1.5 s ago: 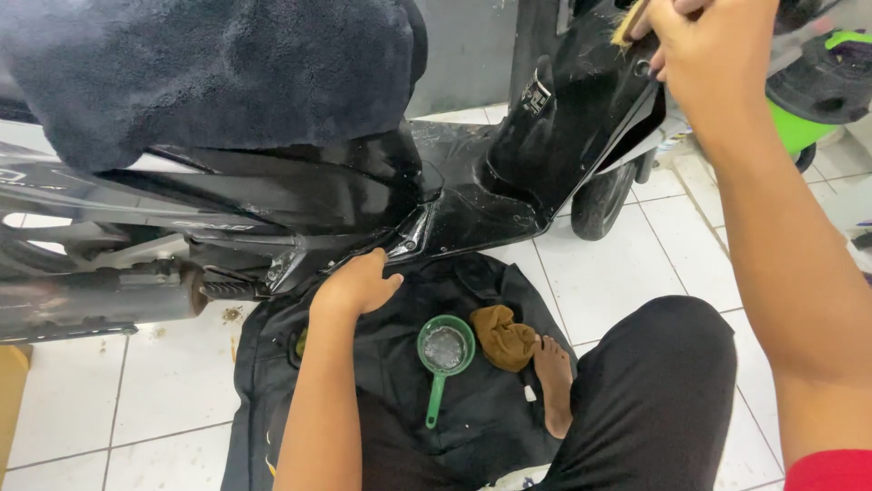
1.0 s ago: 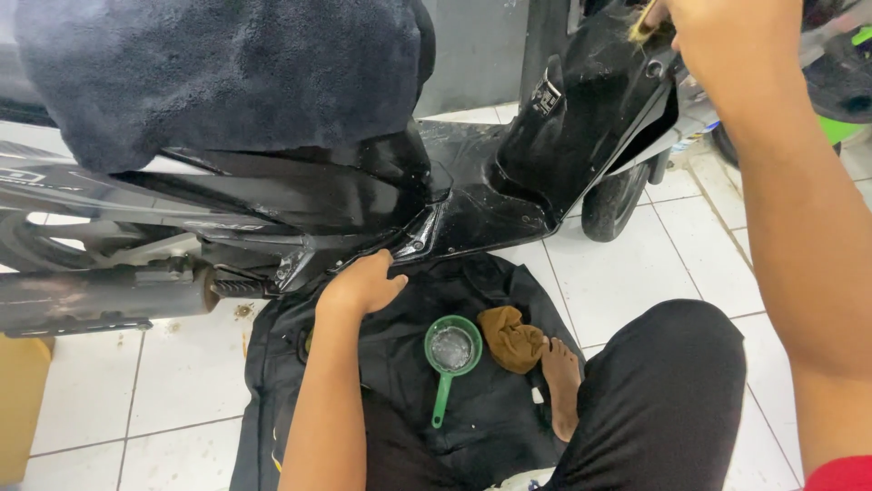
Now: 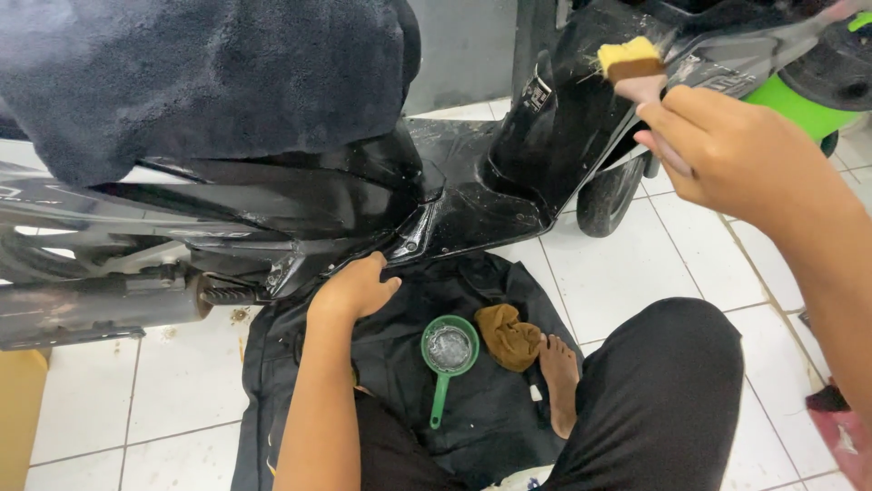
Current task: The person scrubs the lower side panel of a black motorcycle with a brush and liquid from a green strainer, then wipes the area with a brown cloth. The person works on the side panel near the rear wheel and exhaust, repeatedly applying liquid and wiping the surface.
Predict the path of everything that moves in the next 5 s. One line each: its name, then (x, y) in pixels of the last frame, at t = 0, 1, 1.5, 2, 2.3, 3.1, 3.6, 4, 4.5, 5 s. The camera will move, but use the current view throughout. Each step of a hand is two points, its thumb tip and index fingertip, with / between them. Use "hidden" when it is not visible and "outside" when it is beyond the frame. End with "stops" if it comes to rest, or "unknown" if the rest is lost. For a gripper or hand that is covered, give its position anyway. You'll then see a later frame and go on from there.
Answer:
paintbrush with yellow bristles: (640, 82) (618, 124) (633, 121) (596, 153) (621, 130) (600, 150) (598, 148) (573, 180) (571, 201) (564, 202)
right hand: (652, 135)/(661, 126) (623, 182)/(624, 163) (639, 184)/(642, 163) (604, 198)/(602, 183) (631, 190)/(627, 174) (614, 200)/(610, 189) (606, 198)/(604, 184) (585, 221)/(581, 214) (580, 237)/(579, 231) (569, 236)/(570, 232)

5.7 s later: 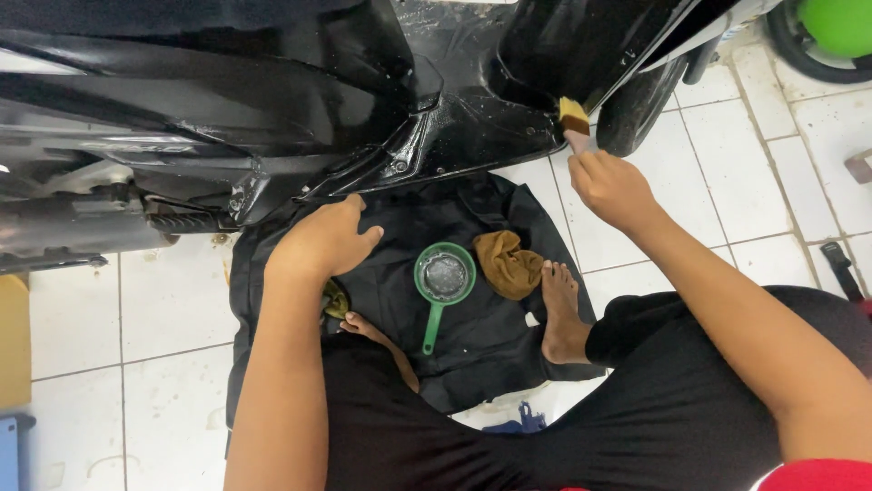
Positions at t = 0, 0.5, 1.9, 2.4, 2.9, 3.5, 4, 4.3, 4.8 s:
paintbrush with yellow bristles: (576, 128) (565, 147) (584, 72) (612, 17) outside (599, 21) outside (609, 25) (610, 38)
right hand: (575, 168)/(576, 166) (571, 190)/(566, 177) (562, 97)/(567, 116) (577, 57)/(585, 52) (601, 36)/(600, 51) (581, 55)/(582, 51) (615, 36)/(609, 54) (583, 80)/(576, 92) (567, 78)/(577, 89)

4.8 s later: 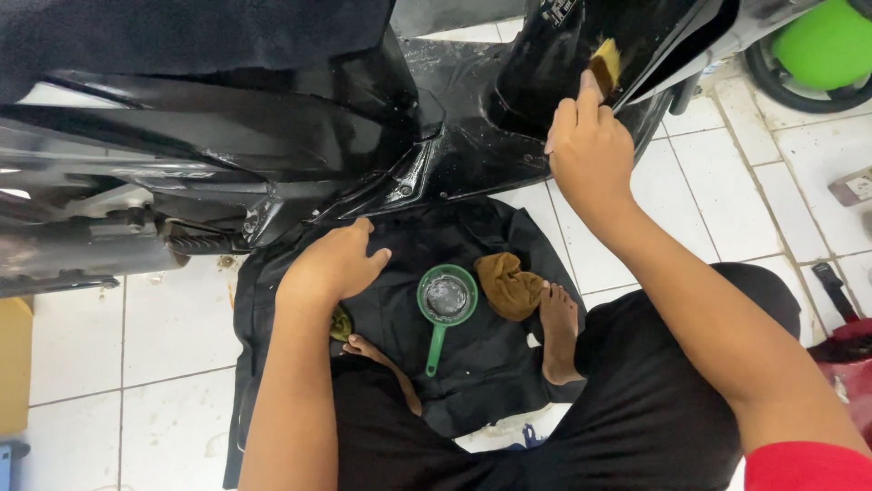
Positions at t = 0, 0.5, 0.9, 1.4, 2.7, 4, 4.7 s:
paintbrush with yellow bristles: (598, 75) (566, 130) (573, 107) (563, 119) (564, 131) (545, 148) (543, 153)
right hand: (561, 110)/(570, 120) (544, 150)/(556, 154) (549, 139)/(557, 148) (544, 144)/(554, 152) (543, 157)/(547, 160) (538, 169)/(545, 166) (536, 182)/(538, 175)

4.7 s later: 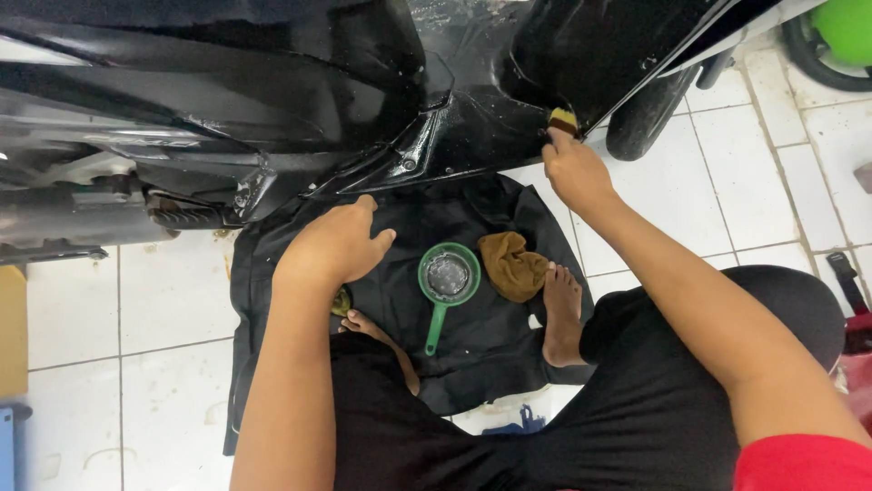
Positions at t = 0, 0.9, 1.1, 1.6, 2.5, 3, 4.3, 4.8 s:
paintbrush with yellow bristles: (560, 127) (559, 142) (550, 151) (549, 146) (559, 149) (561, 146) (495, 170) (492, 166)
left hand: (385, 235)/(368, 210) (381, 238)/(363, 215) (383, 238)/(365, 215) (386, 239)/(368, 215) (382, 239)/(363, 217) (381, 241)/(363, 217) (371, 259)/(352, 231) (394, 270)/(382, 239)
right hand: (550, 158)/(552, 152) (549, 169)/(553, 166) (540, 182)/(543, 179) (542, 170)/(548, 173) (559, 144)/(555, 150) (562, 140)/(559, 147) (493, 165)/(492, 169) (487, 165)/(490, 168)

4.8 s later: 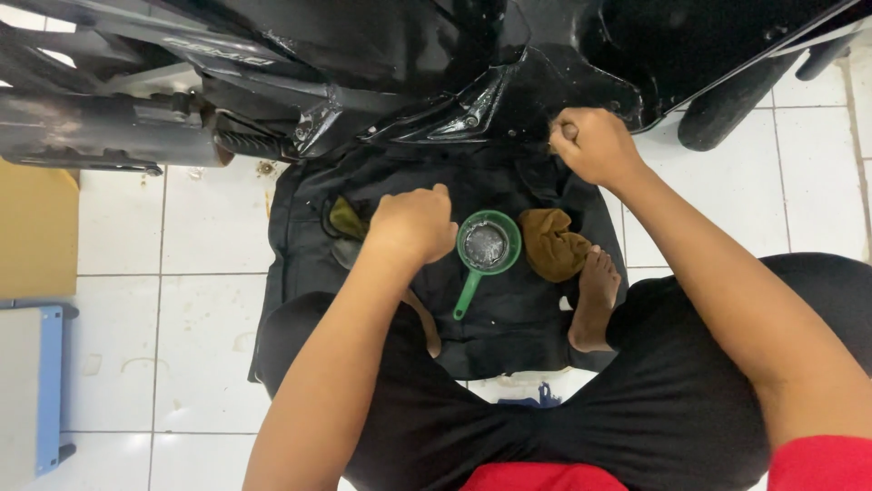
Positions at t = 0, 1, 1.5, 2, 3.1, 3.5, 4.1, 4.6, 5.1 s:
paintbrush with yellow bristles: (561, 132) (518, 126) (495, 120) (460, 130) (400, 155) (384, 153) (376, 150) (405, 144) (432, 131)
left hand: (447, 227)/(436, 194) (461, 241)/(461, 224) (454, 243)/(456, 231) (463, 244)/(459, 233) (449, 251)/(456, 248) (448, 251)/(457, 246) (452, 255)/(463, 243) (452, 254)/(460, 246) (451, 250)/(458, 256)
right hand: (557, 131)/(558, 135) (519, 114)/(513, 125) (493, 117)/(496, 132) (468, 123)/(466, 139) (420, 171)/(421, 172) (409, 166)/(402, 169) (399, 167)/(393, 166) (421, 149)/(417, 152) (451, 121)/(448, 127)

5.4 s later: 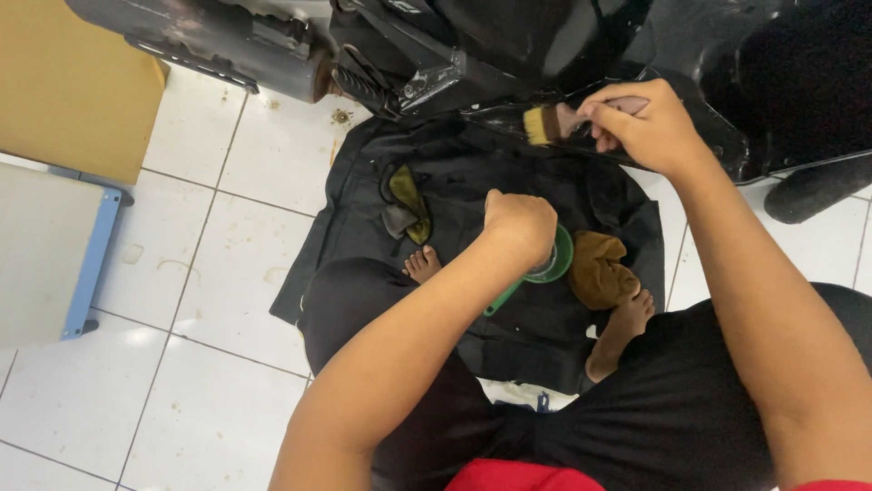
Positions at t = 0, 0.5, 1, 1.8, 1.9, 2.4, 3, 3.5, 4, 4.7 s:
paintbrush with yellow bristles: (564, 120) (616, 124) (607, 120) (632, 115) (654, 112) (620, 105) (604, 110) (626, 107) (686, 108) (702, 121)
left hand: (524, 242)/(526, 250) (526, 241)/(529, 250) (538, 238)/(535, 245) (553, 239)/(552, 234) (554, 239)/(553, 238) (561, 239)/(559, 221) (565, 245)/(558, 226) (557, 242)/(555, 226) (558, 240)/(563, 235) (577, 241)/(572, 239)
right hand: (589, 107)/(580, 120) (647, 106)/(632, 114) (635, 110)/(619, 118) (664, 112)/(644, 117) (677, 104)/(660, 112) (651, 102)/(630, 107) (634, 109)/(614, 113) (640, 105)/(627, 116) (696, 98)/(684, 111) (694, 120)/(689, 137)

